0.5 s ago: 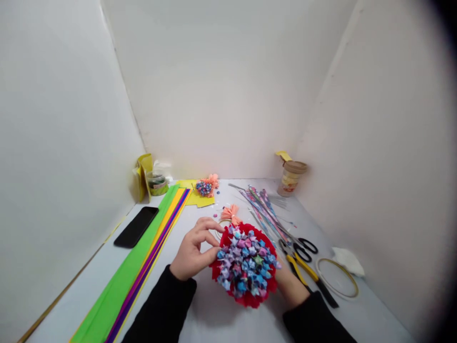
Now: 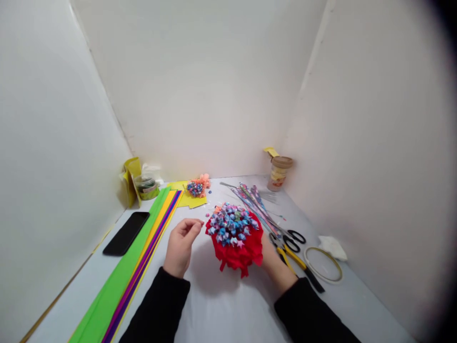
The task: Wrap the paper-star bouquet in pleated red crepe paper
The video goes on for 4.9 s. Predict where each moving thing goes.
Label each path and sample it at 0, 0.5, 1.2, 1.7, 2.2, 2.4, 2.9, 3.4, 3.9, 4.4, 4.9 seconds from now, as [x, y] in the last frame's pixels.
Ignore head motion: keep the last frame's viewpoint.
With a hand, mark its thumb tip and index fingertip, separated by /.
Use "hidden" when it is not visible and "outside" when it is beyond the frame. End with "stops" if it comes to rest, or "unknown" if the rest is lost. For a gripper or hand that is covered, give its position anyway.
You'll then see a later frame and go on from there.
paper-star bouquet in red crepe paper: [235, 236] [240, 228] [235, 238] [249, 229] [262, 221] [258, 222] [242, 232] [235, 237] [232, 240] stops
white tape roll: [218, 228] [218, 228] [220, 229] [221, 229] [223, 229] [221, 227] [225, 238] [217, 242] [215, 241] stops
left hand: [201, 224]/[201, 227] [202, 227]/[206, 222] [229, 240]/[231, 243] [211, 234]/[213, 233] [220, 240]/[222, 241] [217, 233]/[220, 233] [222, 237]/[226, 235] [225, 241]/[224, 243] [228, 240]/[223, 240] [225, 242]/[221, 244] [222, 239]/[222, 240]
right hand: [240, 234]/[238, 228] [240, 229]/[241, 218] [234, 239]/[234, 231] unknown

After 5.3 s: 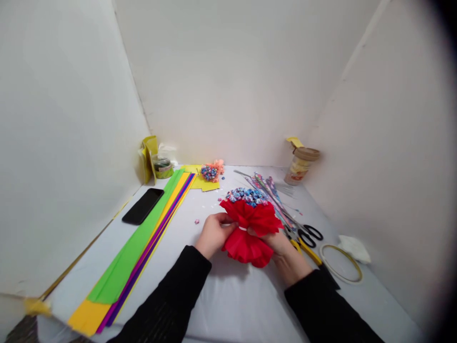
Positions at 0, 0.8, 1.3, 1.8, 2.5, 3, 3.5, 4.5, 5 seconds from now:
paper-star bouquet in red crepe paper: [249, 225] [248, 224] [240, 222] [234, 218] [226, 213] [227, 216] [229, 219] [236, 215] [238, 212]
white tape roll: hidden hidden hidden hidden [246, 218] [243, 236] [265, 253] [249, 256] [249, 249]
left hand: [237, 223]/[238, 223] [230, 220]/[231, 219] [240, 229]/[236, 232] [237, 221]/[234, 218] [229, 216]/[226, 211] [229, 217]/[226, 213] [232, 221]/[229, 215] [230, 220]/[229, 219] [235, 221]/[236, 226]
right hand: [248, 231]/[245, 220] [245, 229]/[244, 221] [240, 227]/[241, 221] [242, 226]/[240, 232] [250, 221]/[240, 218] [243, 236]/[234, 234] [248, 230]/[250, 233] [241, 229]/[240, 229] [240, 223]/[240, 224]

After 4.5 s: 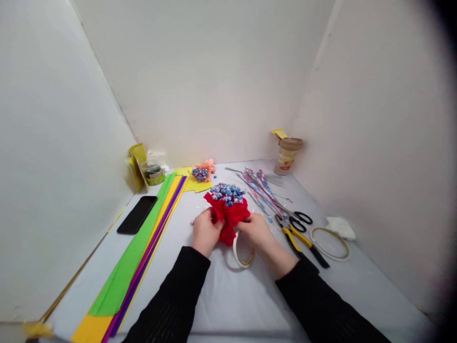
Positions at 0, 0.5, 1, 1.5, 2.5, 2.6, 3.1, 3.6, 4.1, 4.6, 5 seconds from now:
white tape roll: [243, 249] [243, 243] [242, 246] [237, 243] [236, 238] [235, 240] [242, 243] [253, 245] [241, 244] [242, 241] [246, 242]
left hand: [223, 218]/[222, 217] [227, 217]/[230, 222] [230, 219]/[228, 211] [226, 217]/[220, 211] [228, 214]/[221, 206] [228, 216]/[223, 205] [231, 220]/[228, 212] [228, 222]/[224, 213] [225, 218]/[225, 216] [231, 217]/[228, 212] [231, 215]/[230, 212]
right hand: [233, 225]/[233, 225] [232, 219]/[233, 220] [231, 222]/[234, 223] [232, 222]/[232, 221] [234, 218]/[236, 212] [234, 218]/[235, 211] [234, 219]/[234, 215] [238, 224]/[240, 225] [234, 223]/[236, 228] [235, 220]/[236, 212] [236, 219]/[237, 217]

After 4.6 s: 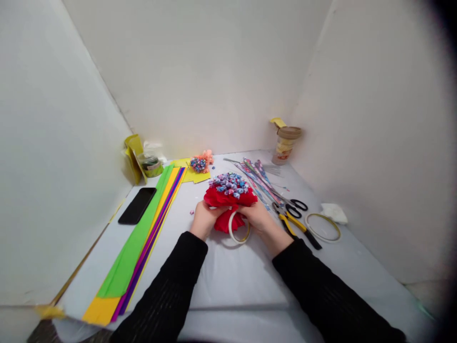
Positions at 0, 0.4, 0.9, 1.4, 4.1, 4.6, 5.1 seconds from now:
paper-star bouquet in red crepe paper: [230, 199] [230, 200] [226, 199] [231, 198] [228, 199] [227, 200] [196, 193]
left hand: [229, 205]/[226, 200] [229, 203]/[227, 201] [228, 204]/[224, 201] [228, 204]/[228, 205] [232, 207]/[230, 201] [233, 208]/[231, 198] [214, 198]/[210, 196]
right hand: [233, 207]/[233, 200] [234, 207]/[235, 205] [233, 212]/[237, 215] [233, 207]/[238, 207] unknown

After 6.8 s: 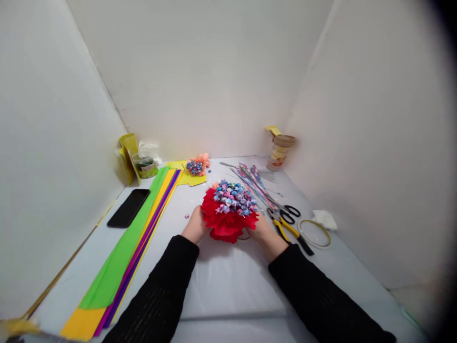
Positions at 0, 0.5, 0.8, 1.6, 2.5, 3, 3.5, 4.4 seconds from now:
paper-star bouquet in red crepe paper: [230, 211] [228, 212] [228, 210] [224, 203] [227, 207] [220, 204] stops
left hand: [224, 219]/[223, 216] [221, 212]/[217, 214] [224, 218]/[219, 216] [225, 206]/[217, 207] [229, 212]/[223, 210] [214, 201]/[219, 204] [207, 203]/[216, 200] [215, 205]/[218, 205]
right hand: [232, 208]/[232, 207] [232, 209]/[233, 211] [235, 210]/[233, 207] [240, 205]/[243, 201] [241, 201]/[244, 202] [244, 204]/[242, 194] [244, 201]/[237, 204] [243, 198]/[244, 202]

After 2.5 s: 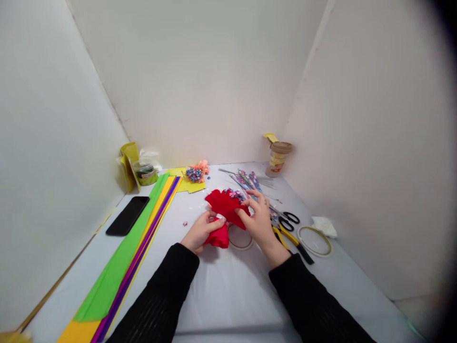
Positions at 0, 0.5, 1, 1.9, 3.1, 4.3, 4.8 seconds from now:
paper-star bouquet in red crepe paper: [225, 214] [218, 211] [216, 211] [219, 212] [226, 215] [207, 206] [210, 208]
left hand: [226, 220]/[222, 217] [212, 208]/[218, 211] [205, 211]/[215, 208] [213, 212]/[216, 212] [227, 219]/[219, 219] [207, 205]/[207, 209] [212, 207]/[209, 211]
right hand: [239, 208]/[242, 209] [241, 211]/[240, 201] [242, 209]/[235, 211] [241, 205]/[242, 209] [243, 208]/[246, 200] [231, 227]/[225, 226] [228, 225]/[222, 228]

